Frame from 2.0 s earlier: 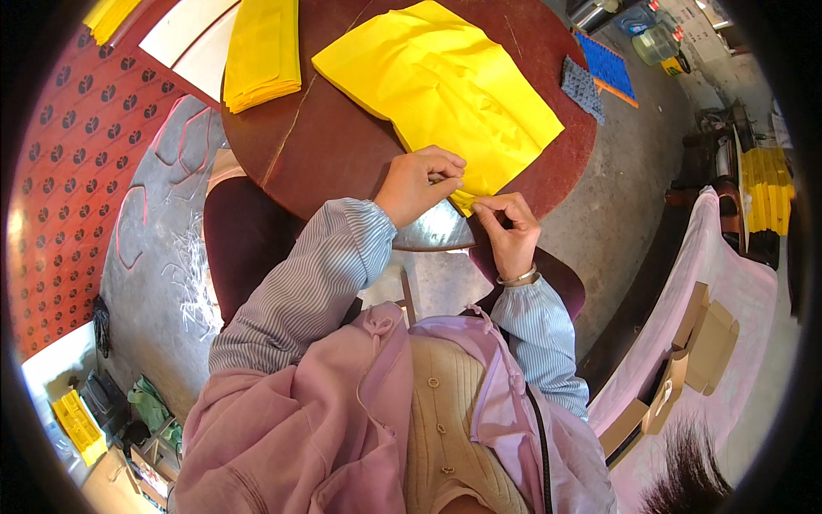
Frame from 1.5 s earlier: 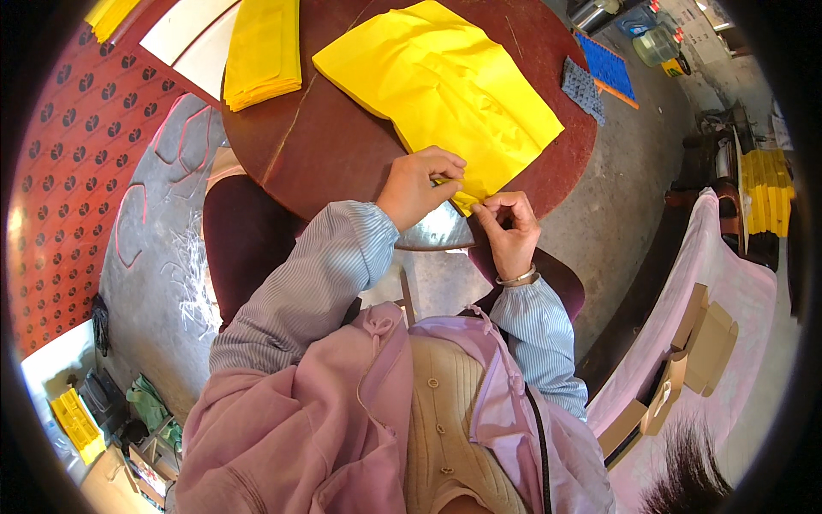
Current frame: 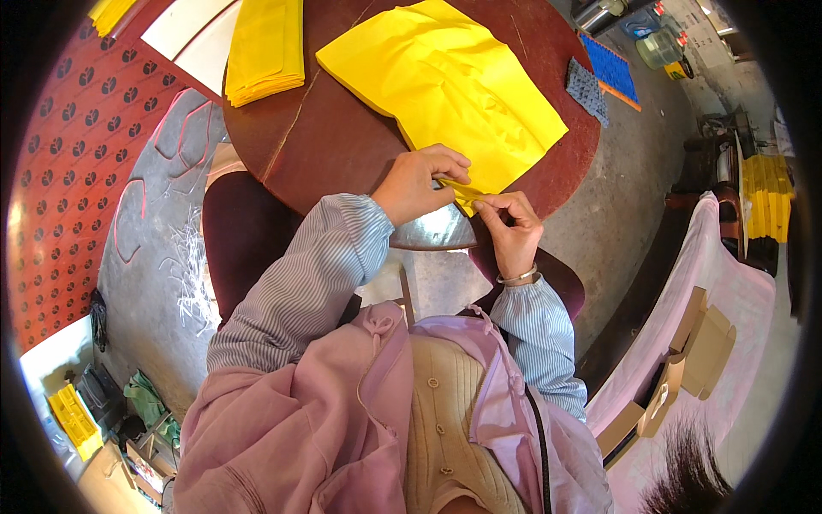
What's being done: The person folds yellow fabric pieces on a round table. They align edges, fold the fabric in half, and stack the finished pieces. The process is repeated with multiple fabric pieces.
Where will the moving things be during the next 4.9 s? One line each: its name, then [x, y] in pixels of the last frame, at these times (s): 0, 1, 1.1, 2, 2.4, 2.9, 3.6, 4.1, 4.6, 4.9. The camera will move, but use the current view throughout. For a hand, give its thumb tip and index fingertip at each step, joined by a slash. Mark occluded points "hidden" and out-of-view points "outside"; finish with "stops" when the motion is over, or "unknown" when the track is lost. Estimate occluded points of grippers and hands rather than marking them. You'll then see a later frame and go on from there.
right hand: [478, 205]/[483, 199] [479, 206]/[483, 199] [479, 206]/[483, 199] [478, 205]/[484, 199] [507, 193]/[508, 190] [580, 103]/[593, 93] [493, 190]/[504, 169] [480, 208]/[479, 197] stops

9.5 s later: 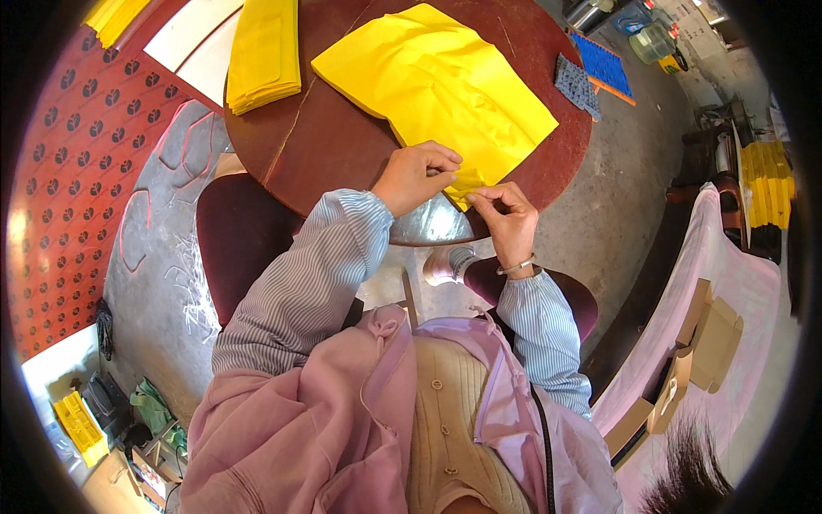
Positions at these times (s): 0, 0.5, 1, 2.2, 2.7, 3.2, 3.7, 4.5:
right hand: [472, 198]/[476, 193] [472, 200]/[476, 193] [470, 198]/[476, 191] [477, 198]/[491, 172] [470, 182]/[479, 176] [534, 155]/[539, 153] [565, 96]/[577, 83] [474, 203]/[474, 193]

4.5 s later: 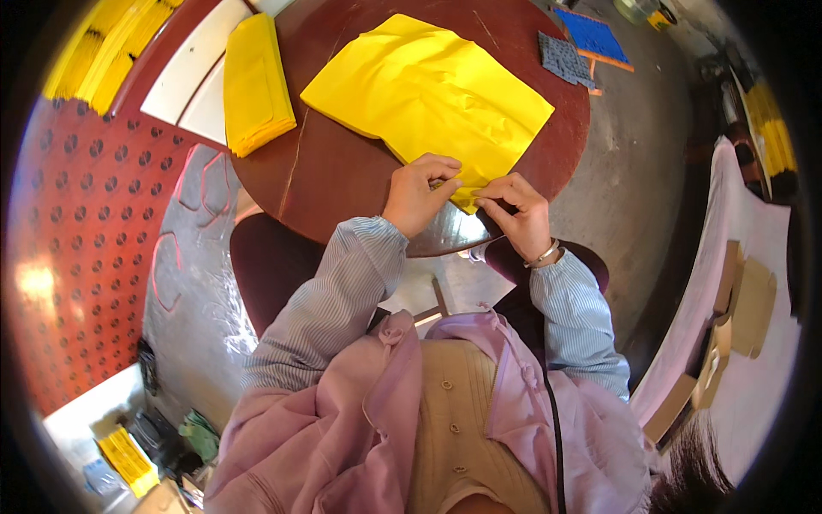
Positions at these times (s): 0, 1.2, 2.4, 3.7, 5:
stack of unfolded yellow fabric sheets: [430, 100] [429, 102] [427, 102] [429, 94] [421, 40]
left hand: [455, 183]/[453, 177] [458, 183]/[457, 176] [457, 182]/[456, 175] [451, 191]/[459, 179] [392, 48]/[390, 33]
right hand: [482, 204]/[481, 194] [482, 201]/[485, 193] [482, 199]/[484, 190] [474, 195]/[473, 173] [484, 3]/[480, 2]

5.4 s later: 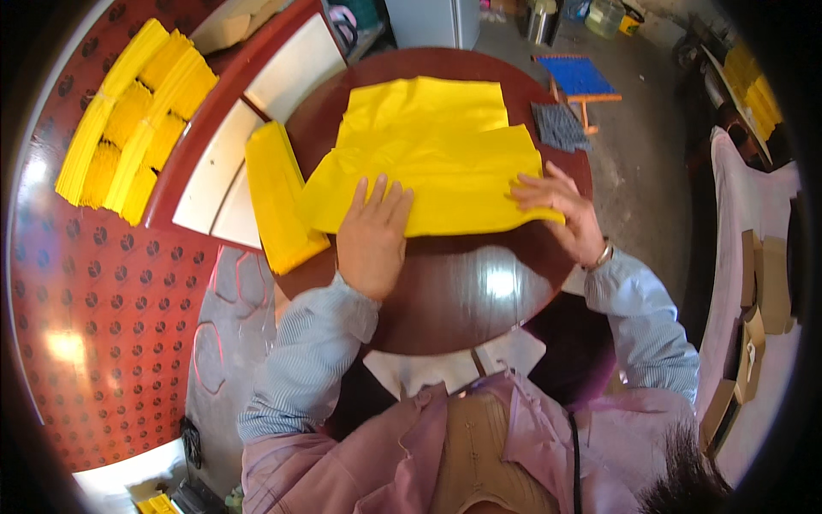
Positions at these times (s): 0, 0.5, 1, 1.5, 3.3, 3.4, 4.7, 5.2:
yellow fabric piece: [426, 180] [451, 268] [445, 255] [445, 254] [447, 248] [447, 247] [448, 241] [440, 242]
left hand: [393, 229]/[409, 193] [447, 330]/[473, 298] [365, 327]/[369, 282] [368, 295]/[331, 258] [440, 297]/[433, 265] [445, 296]/[438, 264] [431, 249]/[411, 211] [410, 244]/[381, 208]
right hand: [536, 213]/[522, 205] [542, 310]/[529, 308] [548, 293]/[541, 287] [543, 267]/[547, 257] [544, 263]/[553, 241] [545, 263]/[554, 240] [445, 258]/[451, 219] unknown

